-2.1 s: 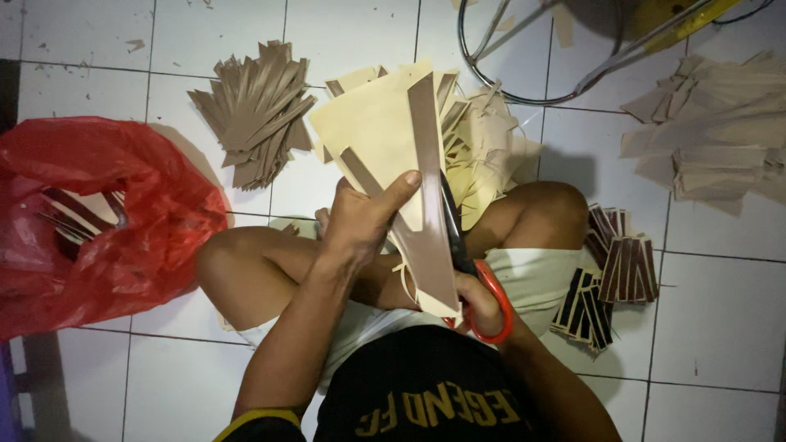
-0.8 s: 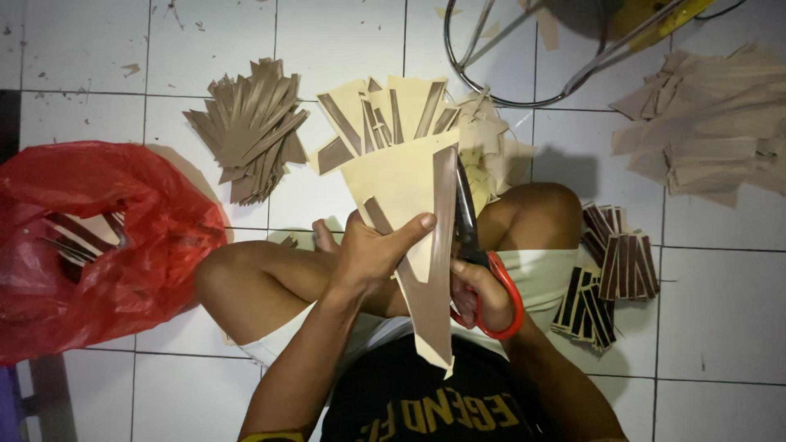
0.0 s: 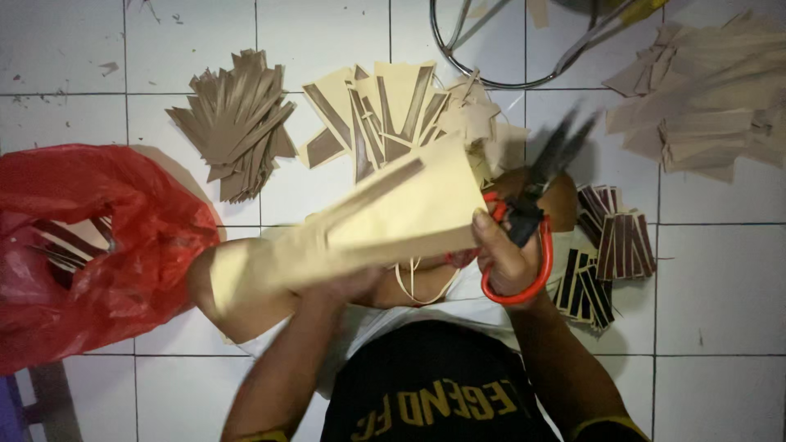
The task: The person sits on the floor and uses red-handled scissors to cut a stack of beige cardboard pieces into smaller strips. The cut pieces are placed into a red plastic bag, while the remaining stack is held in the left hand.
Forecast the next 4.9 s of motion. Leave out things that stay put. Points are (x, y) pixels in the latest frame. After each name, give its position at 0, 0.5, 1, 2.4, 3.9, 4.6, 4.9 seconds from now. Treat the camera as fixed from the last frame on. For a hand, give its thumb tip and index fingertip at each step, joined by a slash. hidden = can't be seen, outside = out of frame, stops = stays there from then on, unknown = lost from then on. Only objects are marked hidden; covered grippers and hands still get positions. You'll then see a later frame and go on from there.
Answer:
red-handled scissors: (524, 217) (454, 261) (460, 260) (451, 268) (455, 272) (467, 278) (470, 281)
brown Y-shaped piece with cream backing: (362, 227) (314, 163) (349, 146) (404, 142) (412, 184) (417, 203) (422, 210)
left hand: (398, 241)/(414, 224) (401, 176)/(409, 171) (403, 183)/(391, 167) (402, 194)/(399, 173) (382, 189)/(374, 167) (378, 218)/(378, 198) (394, 216)/(397, 187)
right hand: (482, 216)/(470, 222) (437, 268)/(433, 266) (442, 266)/(450, 289) (438, 284)/(441, 303) (443, 286)/(451, 308) (453, 291)/(464, 311) (457, 298)/(479, 310)

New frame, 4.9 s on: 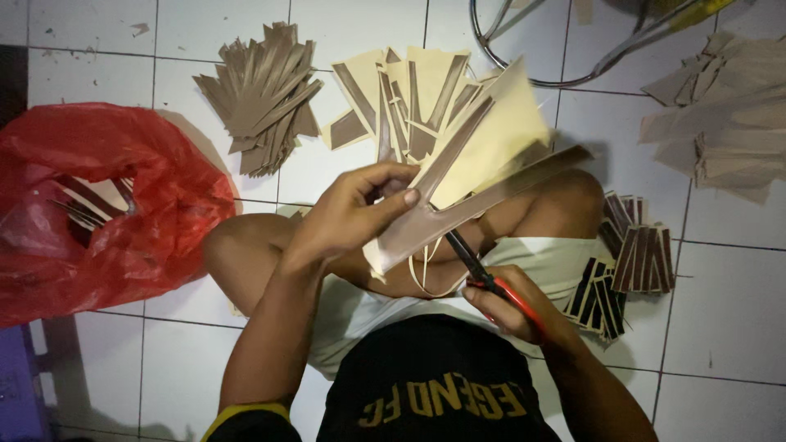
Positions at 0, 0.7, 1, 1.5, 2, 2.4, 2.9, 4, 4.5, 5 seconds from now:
red-handled scissors: (484, 279) (486, 285) (488, 283) (487, 279) (484, 283) (488, 274) (494, 280) (470, 256) (480, 255) (505, 266)
brown Y-shaped piece with cream backing: (445, 203) (460, 198) (464, 203) (459, 200) (460, 202) (464, 216) (463, 228) (456, 268) (410, 293) (386, 286)
left hand: (416, 206)/(421, 177) (437, 203)/(432, 176) (440, 204)/(427, 168) (435, 200)/(425, 170) (440, 194)/(430, 162) (446, 211)/(427, 157) (436, 192)/(424, 146) (435, 188)/(432, 179) (443, 202)/(446, 199) (443, 216)/(448, 218)
right hand: (470, 294)/(490, 308) (466, 287)/(462, 300) (471, 287)/(466, 300) (473, 288)/(483, 306) (465, 287)/(455, 296) (458, 270)/(441, 288) (452, 277)/(429, 263) (452, 271)/(436, 285) (465, 280)/(457, 289) (492, 282)/(498, 284)

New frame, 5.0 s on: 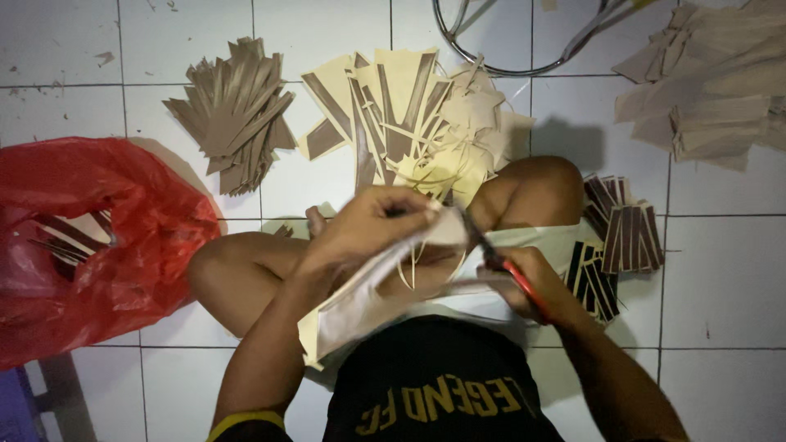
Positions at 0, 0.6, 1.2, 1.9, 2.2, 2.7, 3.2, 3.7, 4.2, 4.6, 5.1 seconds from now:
red-handled scissors: (494, 259) (452, 260) (455, 257) (463, 257) (477, 244) (465, 275) (462, 271) (460, 273) (465, 265) (462, 259) (469, 252)
brown Y-shaped piece with cream backing: (375, 292) (368, 96) (369, 91) (397, 108) (409, 90) (372, 156) (382, 165) (380, 177) (399, 191) (396, 195) (420, 219)
left hand: (425, 217)/(430, 218) (398, 188)/(395, 169) (412, 185)/(407, 162) (428, 208)/(407, 154) (439, 227)/(434, 181) (371, 173)/(359, 144) (396, 176)/(388, 153) (386, 168)/(388, 156) (405, 185)/(404, 170) (404, 183)/(389, 152) (429, 210)/(417, 171)
right hand: (482, 276)/(489, 278) (439, 278)/(440, 281) (440, 270)/(445, 286) (448, 269)/(450, 286) (465, 258)/(464, 268) (456, 291)/(462, 307) (453, 288)/(453, 299) (449, 290)/(452, 300) (456, 281)/(447, 290) (448, 277)/(447, 277) (456, 270)/(449, 282)

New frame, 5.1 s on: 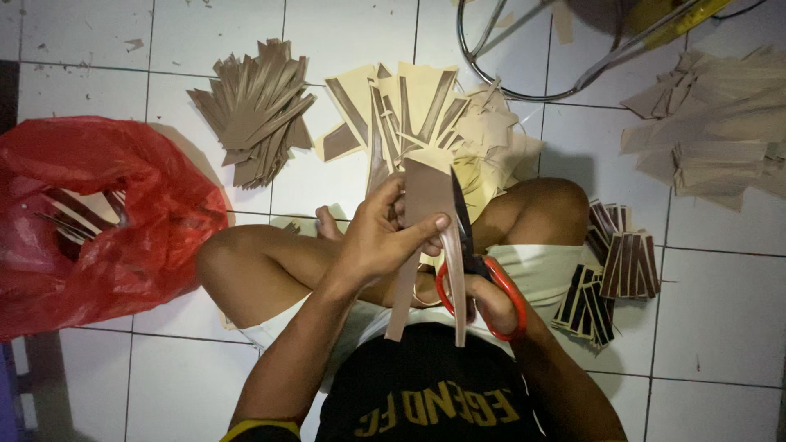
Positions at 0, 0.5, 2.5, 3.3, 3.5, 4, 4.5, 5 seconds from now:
red-handled scissors: (474, 264) (468, 272) (516, 274) (491, 267) (494, 271) (473, 270) (474, 278) (475, 280)
brown Y-shaped piece with cream backing: (430, 227) (416, 255) (249, 118) stops
second brown Y-shaped piece with cream backing: (388, 138) (388, 138) (388, 138) (383, 133) (380, 133) (354, 138) (382, 138) (385, 141)
left hand: (442, 218)/(432, 180) (432, 212)/(428, 212) (362, 143)/(348, 134) (401, 166)/(373, 151) (399, 165)/(381, 153) (412, 197)/(415, 186) (424, 215)/(429, 198) (429, 218)/(434, 197)
right hand: (461, 281)/(453, 292) (458, 292)/(456, 292) (503, 276)/(502, 285) (478, 282)/(484, 282) (477, 283)/(486, 281) (462, 290)/(461, 294) (468, 300)/(468, 318) (470, 302)/(470, 321)

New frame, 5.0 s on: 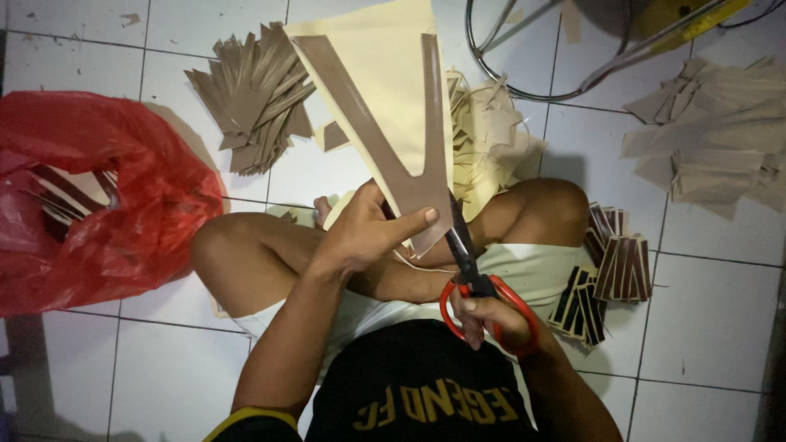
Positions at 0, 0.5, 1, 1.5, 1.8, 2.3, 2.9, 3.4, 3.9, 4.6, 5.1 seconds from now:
red-handled scissors: (473, 277) (474, 278) (471, 265) (475, 253) (477, 252) (488, 254) (499, 258) (507, 278) (473, 275) (471, 280) (465, 271)
second brown Y-shaped piece with cream backing: (391, 133) (395, 142) (409, 172) (417, 197) (421, 208) (416, 215) (418, 226) (400, 238) (424, 132) (436, 131) (442, 151)
left hand: (432, 213)/(437, 192) (436, 224)/(437, 207) (439, 206)/(432, 197) (445, 215)/(441, 208) (445, 229)/(439, 223) (433, 242)/(428, 213) (429, 254)/(424, 222) (392, 254)/(405, 228) (424, 175)/(420, 146) (425, 181)/(426, 158) (421, 182)/(421, 155)
right hand: (467, 300)/(466, 318) (464, 295)/(465, 313) (463, 286)/(446, 301) (465, 270)/(449, 284) (464, 268)/(451, 289) (474, 268)/(475, 283) (485, 274)/(478, 287) (496, 297)/(503, 306) (458, 290)/(462, 298) (460, 297)/(462, 314) (453, 285)/(458, 309)

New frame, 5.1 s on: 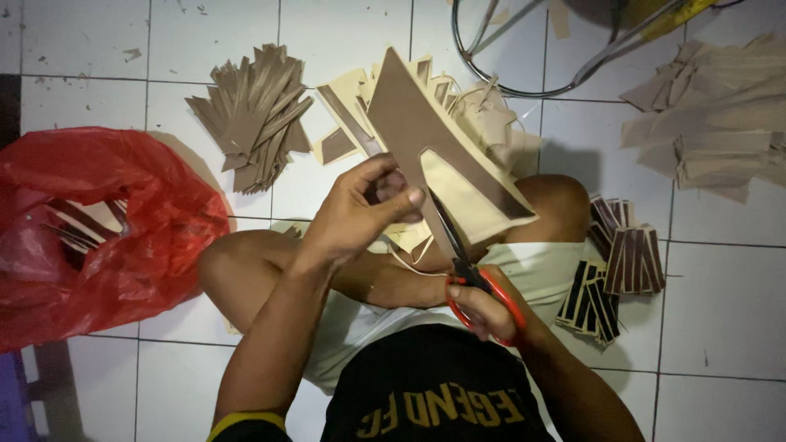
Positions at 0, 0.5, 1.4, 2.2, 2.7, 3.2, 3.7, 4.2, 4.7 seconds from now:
red-handled scissors: (468, 274) (471, 277) (469, 279) (479, 283) (481, 282) (475, 286) (480, 281) (480, 277) (474, 269)
second brown Y-shaped piece with cream backing: (432, 157) (439, 181) (460, 173) (448, 171) (456, 172) (445, 188) (450, 196) (449, 218) (452, 255)
left hand: (414, 189)/(414, 162) (416, 198)/(418, 176) (424, 203)/(429, 190) (421, 201)/(424, 177) (431, 206)/(435, 186) (434, 201)/(431, 171) (439, 203)/(432, 165) (437, 207)/(417, 146) (432, 205)/(411, 148)
right hand: (456, 289)/(464, 313) (455, 289)/(454, 304) (457, 295)/(464, 311) (470, 302)/(477, 318) (474, 300)/(482, 314) (457, 295)/(462, 312) (458, 291)/(452, 304) (461, 287)/(444, 293) (460, 278)/(442, 283)

